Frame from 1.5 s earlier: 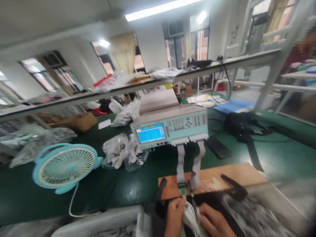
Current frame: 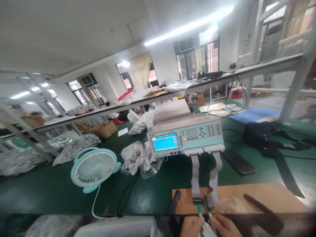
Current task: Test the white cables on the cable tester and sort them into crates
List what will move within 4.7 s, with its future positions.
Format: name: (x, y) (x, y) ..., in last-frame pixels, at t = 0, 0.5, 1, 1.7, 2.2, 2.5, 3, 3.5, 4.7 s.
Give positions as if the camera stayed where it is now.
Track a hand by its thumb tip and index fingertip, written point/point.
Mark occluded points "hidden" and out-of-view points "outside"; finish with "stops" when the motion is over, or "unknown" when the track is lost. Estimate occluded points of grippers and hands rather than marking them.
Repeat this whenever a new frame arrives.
coiled white cable: (208, 230) (210, 236) hidden hidden hidden hidden hidden hidden hidden
left hand: (205, 216)/(200, 231) (206, 216)/(201, 232) outside outside outside outside outside (210, 234)/(209, 229) (204, 216)/(207, 227)
right hand: (210, 216)/(213, 229) (210, 218)/(212, 228) outside outside outside outside outside (214, 221)/(217, 230) (210, 216)/(211, 225)

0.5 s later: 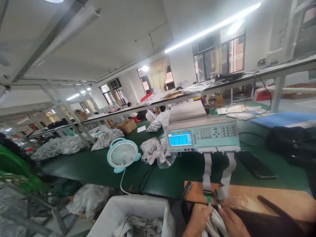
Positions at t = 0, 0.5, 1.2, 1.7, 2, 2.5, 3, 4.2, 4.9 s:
coiled white cable: hidden outside outside outside outside outside (224, 231) (226, 233) (221, 223)
left hand: (214, 206)/(209, 218) outside outside outside outside outside (217, 220)/(216, 219) (212, 206)/(216, 217) (214, 205)/(218, 216)
right hand: (218, 208)/(220, 219) outside outside outside outside outside (222, 211)/(225, 220) (218, 205)/(219, 214) (218, 209)/(222, 220)

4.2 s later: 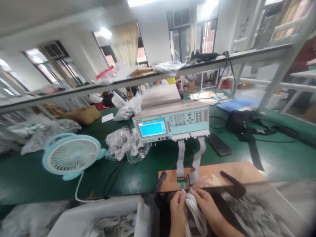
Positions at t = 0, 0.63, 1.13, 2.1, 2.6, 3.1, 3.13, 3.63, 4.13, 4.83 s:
coiled white cable: (196, 212) (192, 203) hidden hidden hidden hidden hidden hidden hidden hidden
coiled white cable: (188, 228) (198, 235) outside (203, 226) outside outside outside outside outside (197, 211)
left hand: (184, 190)/(187, 198) (186, 189)/(189, 197) (191, 197)/(196, 206) (195, 213)/(189, 200) outside outside outside outside outside (190, 209)/(190, 199)
right hand: (190, 190)/(190, 197) (190, 194)/(192, 200) (226, 227)/(223, 226) (215, 229)/(206, 224) outside outside outside outside unknown

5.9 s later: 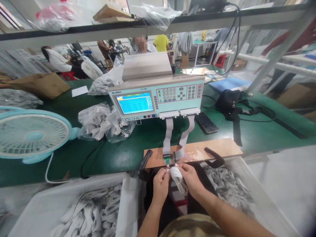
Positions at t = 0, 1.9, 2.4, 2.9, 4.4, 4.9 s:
coiled white cable: (179, 180) hidden (178, 182) (189, 195) hidden hidden
coiled white cable: hidden hidden hidden (174, 189) (179, 181) (182, 185)
coiled white cable: hidden hidden hidden (169, 214) (170, 206) (164, 202)

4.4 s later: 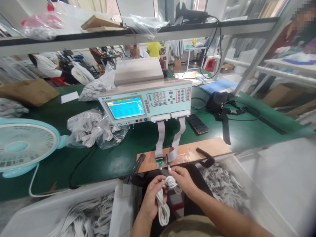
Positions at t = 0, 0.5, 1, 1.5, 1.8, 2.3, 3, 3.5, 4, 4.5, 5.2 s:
coiled white cable: (172, 183) (175, 187) (170, 185) (170, 183) (170, 182) (173, 192) hidden hidden hidden hidden hidden
coiled white cable: (163, 209) (157, 206) (162, 199) (164, 200) (165, 201) (167, 202) (180, 198) (183, 197) (174, 199) (170, 184) (170, 184)
left hand: (164, 183)/(165, 179) (164, 176)/(166, 183) (162, 172)/(164, 179) (161, 169)/(164, 176) (161, 168)/(164, 177) (165, 172)/(168, 178) (177, 193)/(177, 199) (179, 191)/(182, 195) (170, 186)/(170, 186) (164, 177)/(163, 176) (163, 174)/(166, 180)
right hand: (169, 171)/(170, 177) (168, 169)/(171, 176) (167, 168)/(169, 175) (168, 170)/(167, 175) (167, 170)/(166, 174) (172, 175)/(175, 181) (183, 186)/(180, 186) (187, 204)/(182, 188) (174, 191)/(173, 192) (168, 172)/(171, 175) (167, 171)/(170, 175)

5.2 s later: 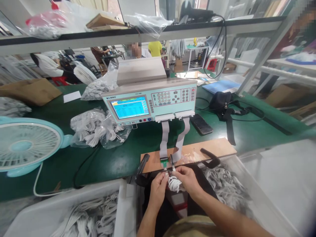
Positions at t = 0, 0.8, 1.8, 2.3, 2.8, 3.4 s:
left hand: (168, 175)/(171, 180) (166, 174)/(168, 182) (167, 174)/(170, 178) (167, 174)/(171, 173) stops
right hand: (172, 171)/(175, 175) (172, 170)/(175, 175) (173, 169)/(174, 173) (172, 169)/(170, 172) stops

